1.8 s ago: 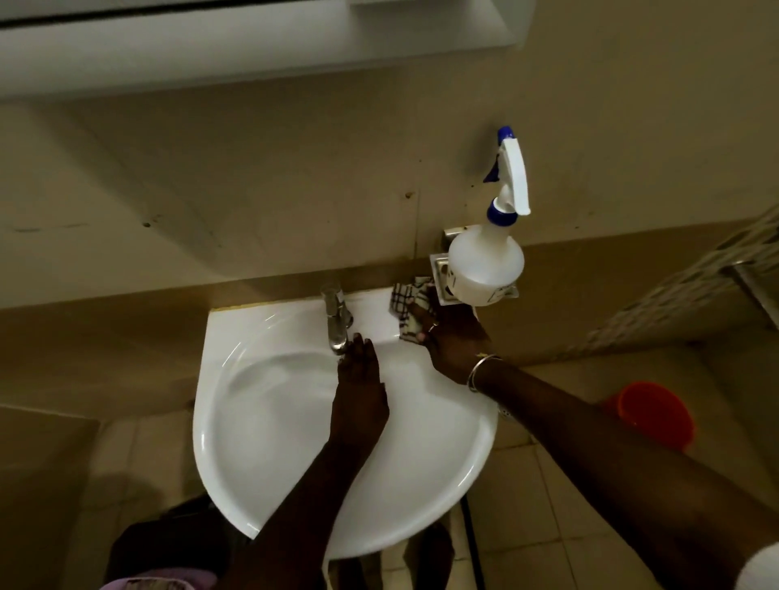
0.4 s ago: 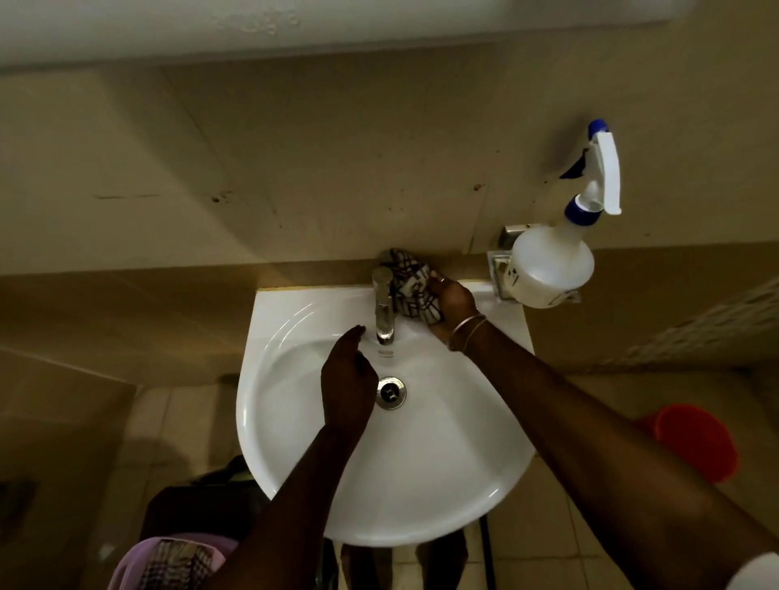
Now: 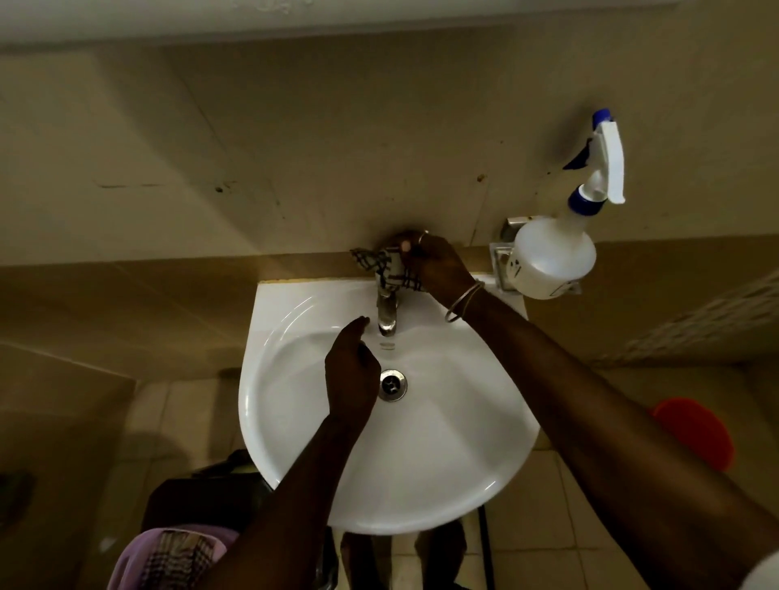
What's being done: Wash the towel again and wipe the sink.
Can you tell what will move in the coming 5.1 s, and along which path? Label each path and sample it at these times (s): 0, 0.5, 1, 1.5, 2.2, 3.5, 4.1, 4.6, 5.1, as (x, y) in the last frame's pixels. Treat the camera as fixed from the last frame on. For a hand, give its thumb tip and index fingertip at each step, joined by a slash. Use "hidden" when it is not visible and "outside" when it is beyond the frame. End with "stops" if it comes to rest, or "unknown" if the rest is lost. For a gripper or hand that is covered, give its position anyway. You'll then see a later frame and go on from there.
beige plaid towel: (388, 268) (366, 272) (383, 319) (382, 311) (396, 319) (347, 303) (345, 315) (300, 335) (376, 345)
left hand: (356, 348)/(362, 319) (352, 345)/(359, 314) (350, 346)/(354, 320) (347, 355)/(352, 327) (330, 352)/(339, 323) (308, 345)/(325, 339) (309, 364)/(318, 357) (286, 381)/(293, 371) (329, 374)/(335, 369)
right hand: (399, 250)/(385, 246) (380, 297)/(375, 279) (388, 355)/(386, 328) (380, 342)/(373, 317) (416, 292)/(399, 288) (345, 322)/(328, 298) (348, 336)/(346, 305) (319, 362)/(279, 347) (414, 370)/(390, 362)

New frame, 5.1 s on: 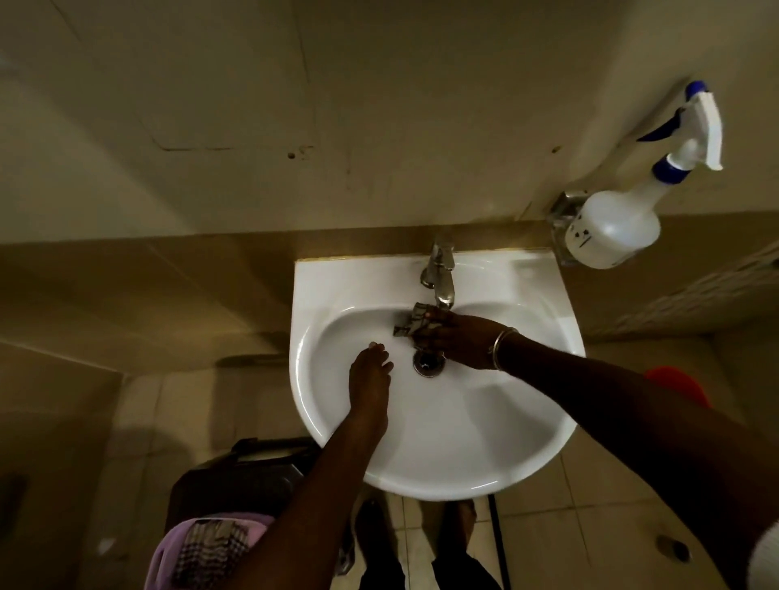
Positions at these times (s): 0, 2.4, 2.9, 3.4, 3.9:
beige plaid towel: (416, 322) (429, 330) (363, 340) (445, 414) (444, 350)
left hand: (381, 350)/(381, 346) (340, 306)/(350, 300) (301, 321)/(314, 312) (354, 338)/(366, 330) (357, 356)/(369, 344)
right hand: (456, 345)/(431, 338) (421, 310)/(424, 325) (328, 344)/(340, 340) (430, 453)/(428, 409) (429, 385)/(436, 358)

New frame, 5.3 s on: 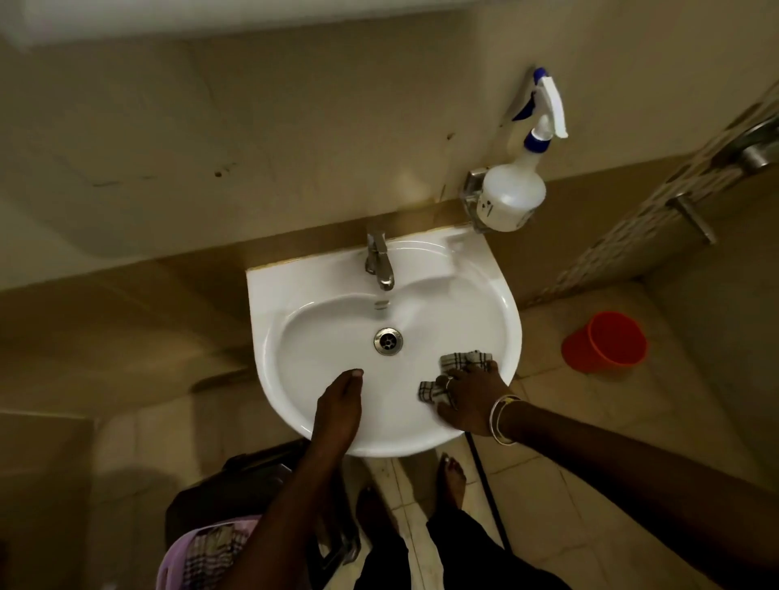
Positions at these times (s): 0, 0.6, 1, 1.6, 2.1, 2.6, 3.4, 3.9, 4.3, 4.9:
beige plaid towel: (455, 373) (337, 418) (270, 353) (266, 277) (331, 263) (381, 292) (478, 263) (482, 347) (409, 411) (299, 395)
left hand: (355, 372)/(362, 369) (280, 374)/(287, 364) (224, 366)/(228, 352) (255, 299)/(257, 278) (313, 287)/(317, 273) (339, 314)/(346, 305) (366, 333)/(371, 325) (366, 370)/(374, 365) (324, 376)/(331, 367) (252, 383)/(258, 372)
right hand: (439, 403)/(441, 387) (313, 456)/(322, 409) (246, 413)/(236, 360) (261, 320)/(251, 287) (322, 296)/(317, 268) (415, 308)/(386, 304) (470, 297)/(465, 267) (476, 380)/(464, 360) (395, 434)/(388, 409) (280, 439)/(274, 385)

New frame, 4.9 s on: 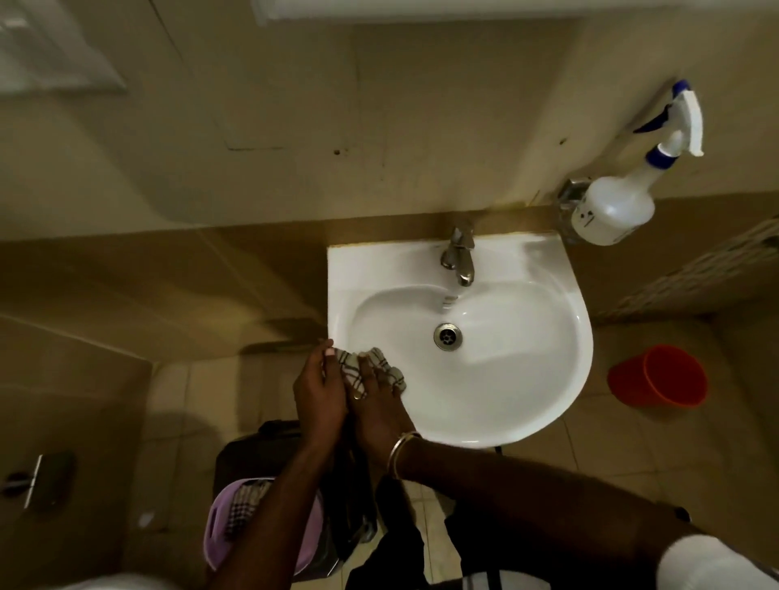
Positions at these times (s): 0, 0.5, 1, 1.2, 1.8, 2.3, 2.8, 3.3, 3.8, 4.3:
beige plaid towel: (368, 371) (349, 294) (372, 296) (390, 304) (399, 309) (434, 322) (451, 331) (464, 339) (476, 345) (484, 343)
left hand: (329, 352)/(334, 342) (311, 332)/(308, 321) (352, 312)/(364, 308) (371, 310)/(376, 306) (388, 299)/(394, 290) (432, 314)/(438, 306) (438, 321)/(440, 316) (455, 333)/(436, 322) (471, 345)/(451, 326) (477, 344)/(456, 327)
right hand: (345, 409)/(346, 358) (343, 316)/(337, 295) (375, 285)/(381, 271) (404, 291)/(407, 275) (440, 314)/(438, 310) (449, 306)/(420, 313) (459, 329)/(443, 319) (474, 330)/(458, 323) (489, 327)/(484, 333) (498, 335)/(491, 332)

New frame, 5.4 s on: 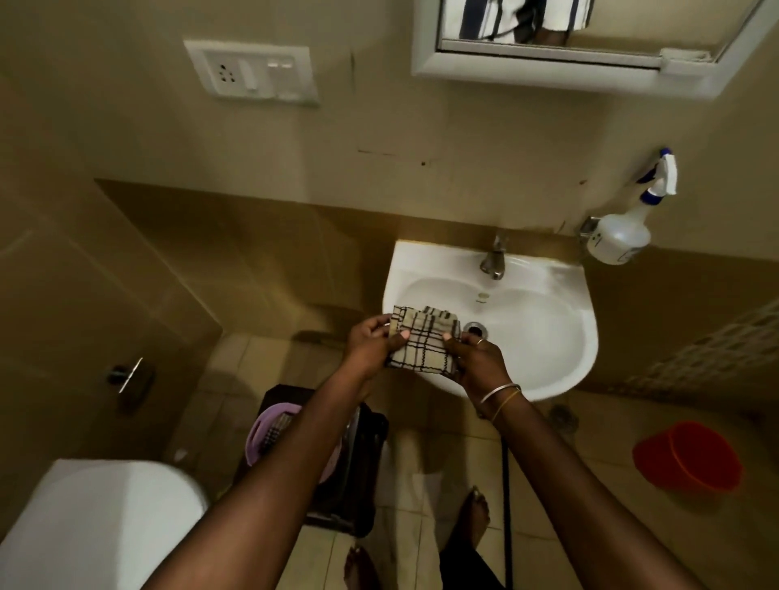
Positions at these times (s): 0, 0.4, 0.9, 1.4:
beige plaid towel: (424, 339) (339, 372) (306, 426) (308, 441)
left hand: (408, 337)/(396, 322) (320, 368)/(315, 350) (287, 430)/(285, 411) (285, 447)/(288, 425)
right hand: (442, 339)/(440, 336) (357, 378)/(356, 374) (319, 440)/(318, 432) (320, 447)/(322, 443)

